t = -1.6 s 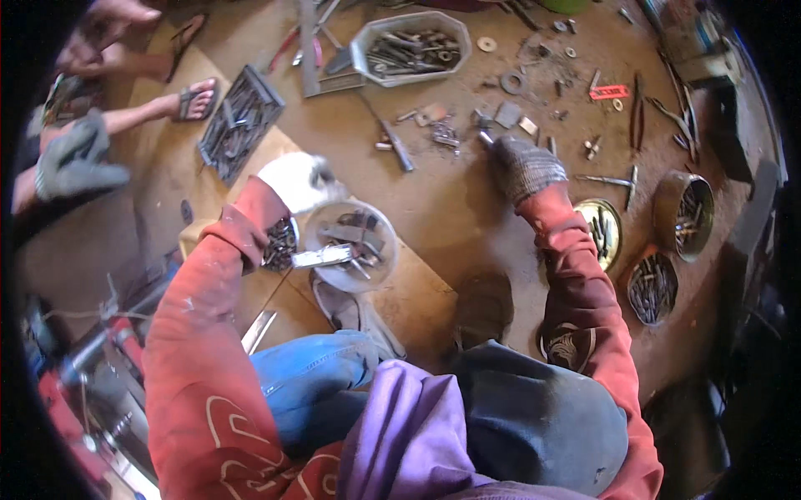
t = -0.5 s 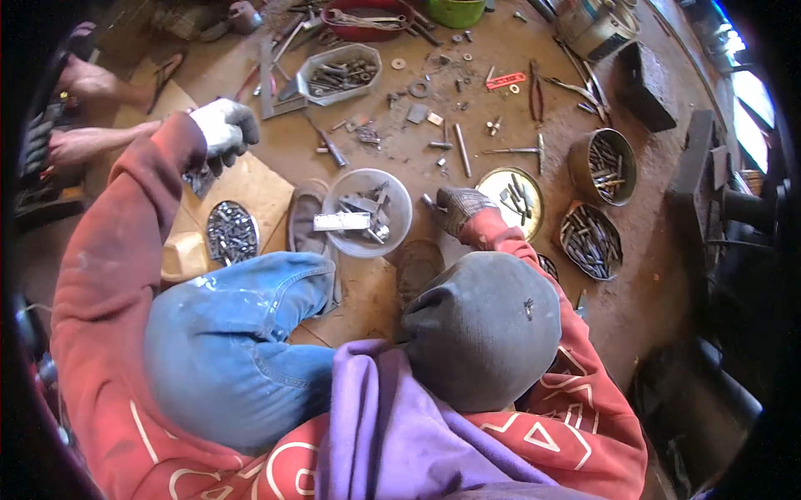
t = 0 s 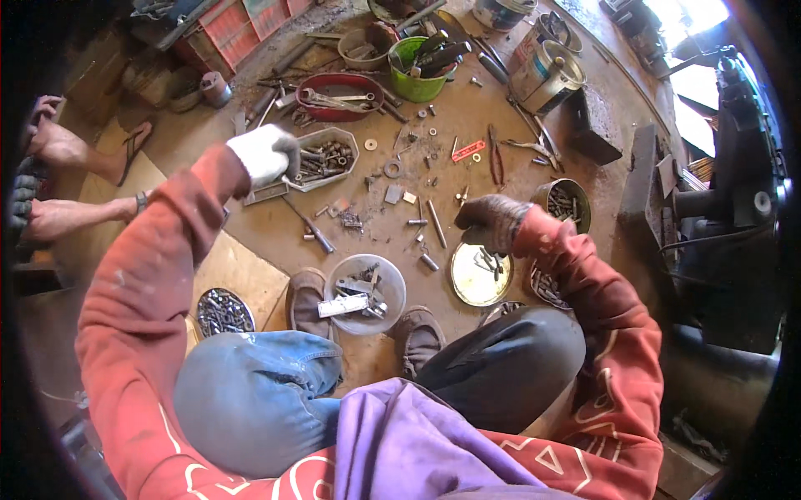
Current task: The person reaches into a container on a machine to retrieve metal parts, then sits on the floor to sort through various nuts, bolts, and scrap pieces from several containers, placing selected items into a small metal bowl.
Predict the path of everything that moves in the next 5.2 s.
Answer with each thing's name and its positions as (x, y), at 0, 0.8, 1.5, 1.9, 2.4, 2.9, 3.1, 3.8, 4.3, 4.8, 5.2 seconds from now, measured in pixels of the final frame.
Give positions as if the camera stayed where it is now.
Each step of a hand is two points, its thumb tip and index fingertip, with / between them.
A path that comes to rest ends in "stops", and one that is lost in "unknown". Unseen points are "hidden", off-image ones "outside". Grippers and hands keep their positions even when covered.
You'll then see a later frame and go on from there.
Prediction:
round translucent plastic tub of scrap: (364, 294) (364, 294) (364, 294) (364, 294) (364, 294) (364, 294) (364, 294) (364, 294) (364, 294) (380, 284) (396, 301)
round metal dish of nuts and bolts: (224, 314) (224, 314) (224, 314) (224, 314) (224, 314) (251, 294) (253, 269) (266, 257) (239, 290) stops
left hand: (278, 169)/(292, 175) (357, 175)/(362, 173) (287, 250)/(289, 246) (298, 309)/(301, 309) (222, 361)/(223, 366) (245, 329)/(243, 330) (252, 301)/(247, 300) (240, 276)/(235, 266) (216, 297)/(211, 292) (232, 291)/(230, 291) (253, 273)/(250, 268)
right hand: (469, 240)/(463, 228) (517, 252)/(511, 246) (500, 227)/(500, 221) (544, 234)/(543, 227) (556, 196)/(549, 192) (415, 179)/(391, 182) (380, 208)/(356, 212) (360, 249)/(355, 244) (395, 264)/(403, 254) (407, 268)/(417, 270) (419, 276)/(427, 271)

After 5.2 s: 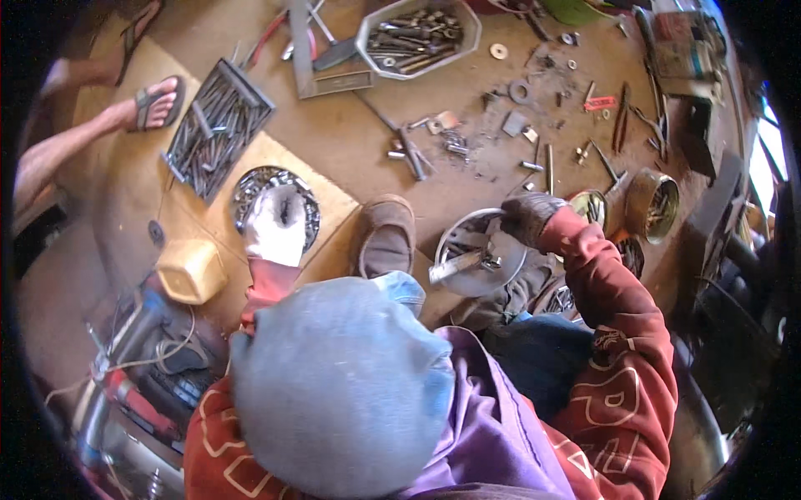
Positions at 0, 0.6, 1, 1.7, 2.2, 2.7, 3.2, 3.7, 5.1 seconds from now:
left hand: (299, 194)/(294, 186) (300, 192)/(284, 179) (346, 198)/(337, 194) (332, 225)/(325, 223) (291, 213)/(295, 188) (348, 160)/(354, 150) (408, 187)/(408, 180) (437, 128)/(476, 166) (447, 233)/(443, 214)
right hand: (508, 226)/(514, 220) (497, 195)/(499, 183) (420, 202)/(419, 182) (402, 232)/(391, 219) (526, 211)/(509, 197) (605, 291)/(603, 285) (561, 288)/(561, 279) (577, 229)/(554, 224) (553, 265)/(549, 268)

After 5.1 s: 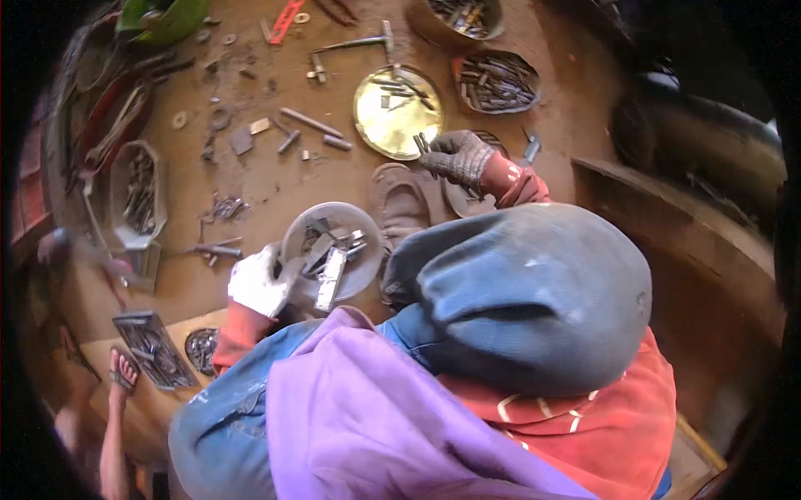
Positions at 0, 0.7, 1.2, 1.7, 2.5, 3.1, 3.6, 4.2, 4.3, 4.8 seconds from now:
round translucent plastic tub of scrap: (332, 250) (308, 224) (333, 224) stops
left hand: (296, 260)/(284, 248) (273, 244)/(269, 230) (265, 173)/(263, 153) (274, 159)/(276, 146) (171, 198)/(166, 181) (212, 236)/(212, 225) (222, 218)/(205, 216) (191, 216)/(187, 199) (199, 221)/(198, 207) (245, 219)/(235, 215)
right hand: (420, 166)/(428, 168) (481, 204)/(485, 200) (351, 152)/(359, 148) (350, 153)/(360, 147) (343, 157)/(347, 150) (360, 157)/(363, 150) (354, 160)/(356, 146) (326, 162)/(325, 148) (330, 159)/(334, 145) (314, 161)/(303, 160)

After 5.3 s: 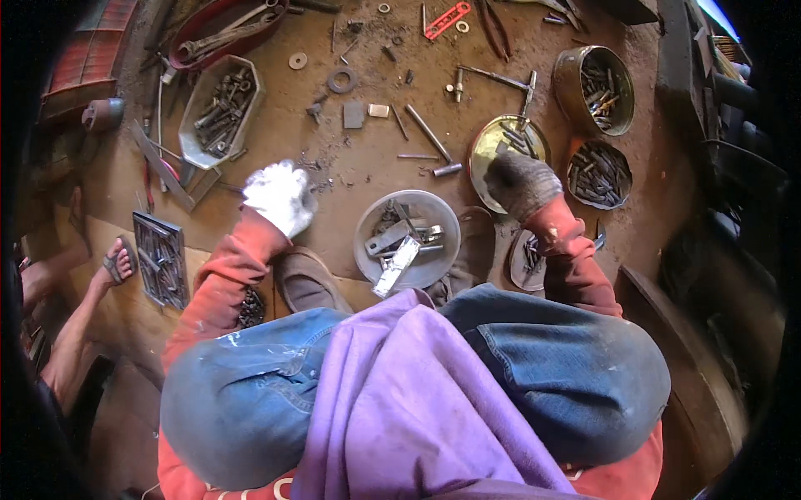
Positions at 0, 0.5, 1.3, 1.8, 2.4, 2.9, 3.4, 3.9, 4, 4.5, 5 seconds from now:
short thick metal cylinder: (447, 170) (447, 170) (447, 170) (429, 167) hidden hidden hidden hidden hidden hidden hidden
long steel rod: (428, 132) (428, 132) hidden hidden (460, 140) (513, 194) (501, 220) (499, 216) (474, 200) (191, 91) (193, 102)
thin metal pin: (399, 122) (399, 122) (388, 126) (363, 151) (363, 151) hidden hidden hidden hidden hidden hidden
small brass fitting: (458, 85) (458, 85) (458, 85) (458, 85) (458, 85) (458, 85) (458, 85) (458, 85) (458, 85) (461, 84) (375, 145)
left hand: (307, 193)/(298, 187) (397, 280)/(408, 261) (375, 143)/(375, 130) (366, 162)/(364, 130) (371, 159)/(372, 143) (251, 117)/(256, 112) (212, 120)/(212, 111) (482, 203)/(471, 170) (453, 203)/(451, 178) (213, 108)/(215, 117) (367, 130)/(374, 128)
right hand: (493, 181)/(498, 178) (428, 165)/(426, 157) (464, 158)/(463, 149) (457, 182)/(460, 174) (454, 154)/(452, 153) (504, 186)/(501, 189) (489, 220)/(487, 225) (478, 237)/(472, 227) (452, 212)/(444, 203) (452, 104)/(469, 104) (394, 159)/(394, 145)

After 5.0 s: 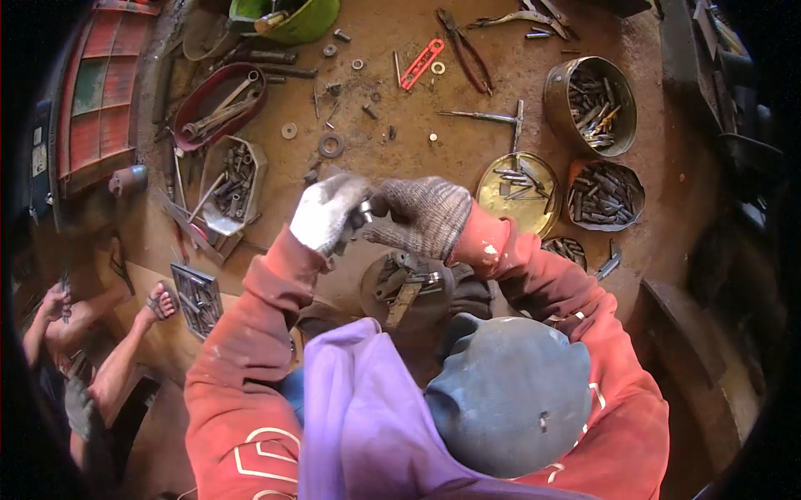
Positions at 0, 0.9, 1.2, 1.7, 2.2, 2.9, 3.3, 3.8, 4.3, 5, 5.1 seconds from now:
octagonal plastic container of sockets: (232, 182) (232, 182) (232, 182) (235, 171) (291, 179) (234, 174) stops
left hand: (358, 195)/(368, 189) (195, 187)/(204, 198) (225, 185)/(221, 183) (262, 199)/(251, 193) (269, 200)/(263, 190) (358, 210)/(343, 196) (275, 196)/(272, 177) (319, 164)/(315, 152) (291, 205)/(287, 192) (394, 288)/(392, 255) (339, 244)/(340, 221)
right hand: (380, 224)/(385, 206) (394, 133)/(402, 113) (382, 113)/(391, 102) (407, 126)/(416, 110) (430, 198)/(434, 178) (357, 173)/(336, 165) (348, 162)/(322, 153) (353, 174)/(333, 164) (343, 172)/(336, 166) (415, 273)/(408, 273) (460, 250)/(457, 247)

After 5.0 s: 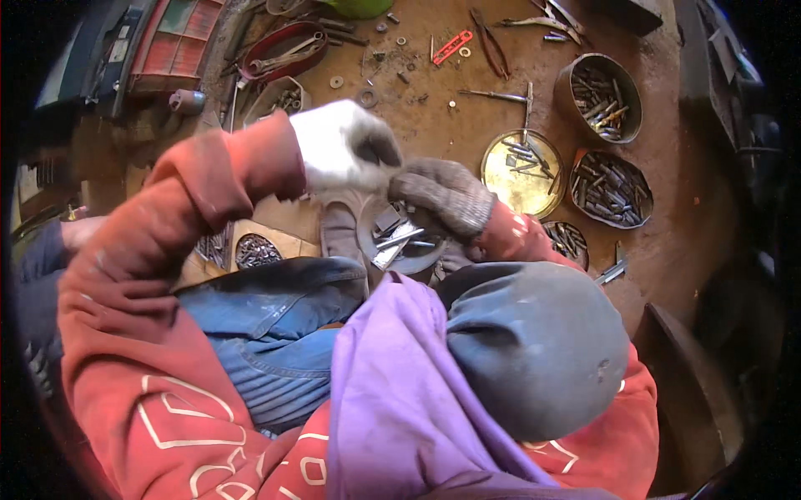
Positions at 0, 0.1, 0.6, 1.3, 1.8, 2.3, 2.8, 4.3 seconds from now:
left hand: (380, 177)/(387, 160) (345, 135)/(352, 127) (353, 64)/(356, 55) (347, 111)/(360, 108) (365, 117)/(376, 116) (364, 118)/(378, 123) (344, 195)/(346, 185) (381, 119)/(395, 120)
right hand: (405, 184)/(402, 196) (453, 187)/(453, 193) (572, 185)/(580, 166) (414, 90)/(428, 87) (415, 74)/(421, 65) (375, 105)/(382, 95) (448, 141)/(450, 128) (406, 30)/(418, 28)

